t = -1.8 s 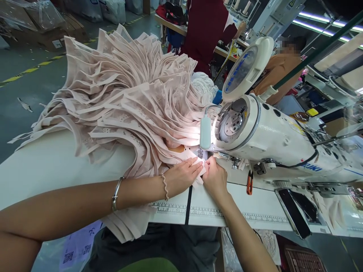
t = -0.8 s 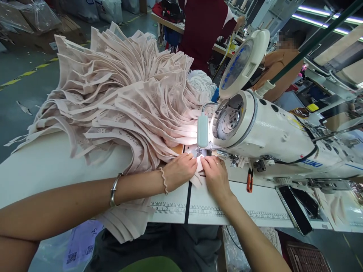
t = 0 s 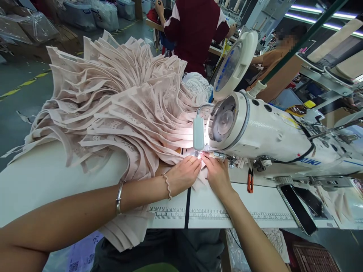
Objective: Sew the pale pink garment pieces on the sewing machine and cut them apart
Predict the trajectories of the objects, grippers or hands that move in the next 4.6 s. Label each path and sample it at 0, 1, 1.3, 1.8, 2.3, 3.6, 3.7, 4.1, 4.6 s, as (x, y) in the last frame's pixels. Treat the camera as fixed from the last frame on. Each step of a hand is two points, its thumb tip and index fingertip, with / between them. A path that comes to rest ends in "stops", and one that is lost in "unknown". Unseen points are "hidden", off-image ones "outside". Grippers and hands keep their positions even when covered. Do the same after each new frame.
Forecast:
left hand: (198, 168)/(202, 164) (195, 164)/(197, 163) (186, 162)/(192, 162) (193, 160)/(194, 160) (192, 163)/(197, 163) (185, 163)/(196, 163) (185, 163)/(196, 163) (184, 162)/(195, 163) (192, 161)/(193, 162)
right hand: (210, 167)/(200, 154) (210, 163)/(199, 154) (210, 163)/(199, 160) (210, 165)/(200, 158) (203, 166)/(201, 166) (210, 169)/(197, 168) (211, 169)/(198, 166) (210, 169)/(197, 167) (209, 168)/(198, 161)

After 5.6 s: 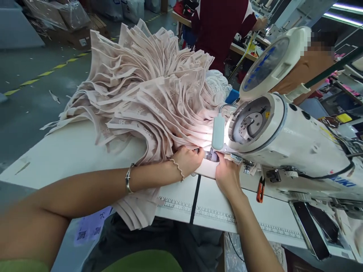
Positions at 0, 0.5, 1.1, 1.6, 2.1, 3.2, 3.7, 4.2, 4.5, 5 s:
pale pink garment piece: (172, 138) (170, 132) (168, 125) hidden hidden hidden hidden hidden hidden hidden
pale pink garment piece: hidden hidden hidden (168, 145) (167, 146) (167, 144) (173, 142) (180, 145) (169, 146) (171, 146)
right hand: (221, 164)/(214, 153) (224, 166)/(212, 160) (223, 166)/(212, 154) (222, 167)/(211, 153) (222, 166)/(211, 153) (257, 177)/(252, 176) unknown

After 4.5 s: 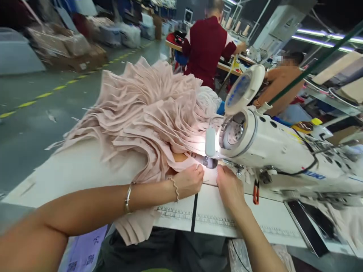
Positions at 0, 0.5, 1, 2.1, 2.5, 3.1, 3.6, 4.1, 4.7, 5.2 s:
pale pink garment piece: (168, 157) (170, 157) (169, 156) (167, 149) (166, 148) (166, 149) (166, 154) (166, 155) stops
left hand: (200, 179)/(202, 174) (199, 177)/(210, 176) (203, 180)/(208, 178) (206, 177)/(210, 173) (206, 175)/(209, 171) (205, 172)/(209, 168) (200, 168)/(200, 171) (200, 167)/(201, 170) (204, 171)/(201, 174) (205, 170)/(202, 172)
right hand: (222, 175)/(218, 173) (212, 176)/(212, 176) (209, 180)/(209, 175) (218, 174)/(207, 164) (219, 174)/(208, 163) (218, 172)/(208, 162) (220, 173)/(207, 166) (217, 173)/(207, 165) (212, 172)/(208, 177) (215, 175)/(209, 173)

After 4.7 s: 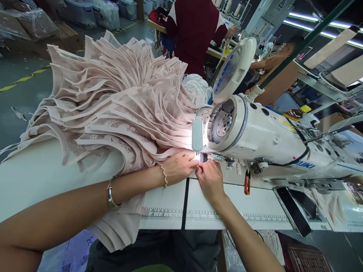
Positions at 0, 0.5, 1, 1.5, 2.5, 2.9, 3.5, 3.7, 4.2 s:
pale pink garment piece: (152, 152) (153, 153) (149, 151) (150, 150) (154, 149) (155, 142) (153, 132) stops
left hand: (193, 165)/(191, 168) (194, 164)/(191, 167) (186, 164)/(193, 164) (185, 163)/(193, 162) (192, 165)/(191, 156) (191, 156)/(190, 156) (192, 156)/(193, 153) (192, 155)/(193, 153) (194, 153)/(194, 152)
right hand: (202, 165)/(198, 171) (205, 168)/(199, 167) (208, 169)/(196, 169) (208, 170)/(197, 166) (208, 168)/(197, 157) (210, 162)/(200, 156) (210, 166)/(199, 155) stops

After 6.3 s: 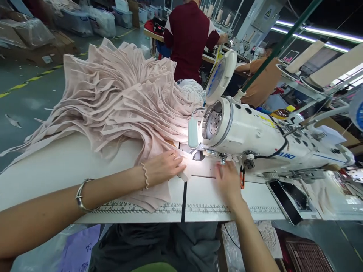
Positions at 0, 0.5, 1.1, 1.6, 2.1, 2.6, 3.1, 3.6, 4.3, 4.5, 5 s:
pale pink garment piece: (157, 141) (157, 142) (161, 146) (155, 153) (155, 154) (155, 152) (154, 150) (153, 148) (152, 148) (152, 147) (152, 151)
left hand: (177, 165)/(182, 168) (172, 165)/(187, 166) (193, 176)/(198, 172) (186, 162)/(191, 159) (190, 170)/(197, 166) (192, 168)/(196, 166) (192, 166)/(193, 167) (193, 167)/(197, 164) (193, 163)/(197, 161) (193, 162)/(196, 160) (185, 159)/(188, 161)
right hand: (220, 167)/(215, 164) (208, 172)/(201, 169) (206, 164)/(203, 164) (200, 160)/(200, 161) (202, 162)/(199, 164) (199, 170)/(197, 161) (202, 164)/(195, 159) (207, 165)/(196, 155) (206, 164)/(195, 154) (206, 163)/(196, 154) (207, 164)/(195, 159)

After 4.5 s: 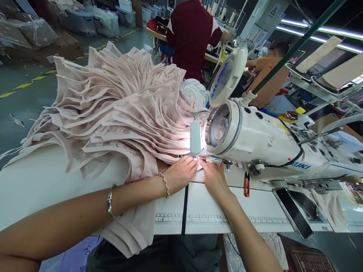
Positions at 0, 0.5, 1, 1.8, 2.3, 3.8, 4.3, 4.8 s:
left hand: (195, 168)/(198, 165) (186, 165)/(189, 166) (191, 162)/(190, 166) (190, 168)/(193, 170) (190, 169)/(191, 172) (183, 168)/(192, 168) (188, 166)/(190, 167) (187, 165)/(189, 164)
right hand: (208, 169)/(197, 159) (210, 169)/(197, 163) (207, 170)/(197, 164) (199, 170)/(198, 172) (199, 169)/(197, 174) (207, 173)/(195, 173) (207, 173)/(196, 169) (207, 171)/(196, 162)

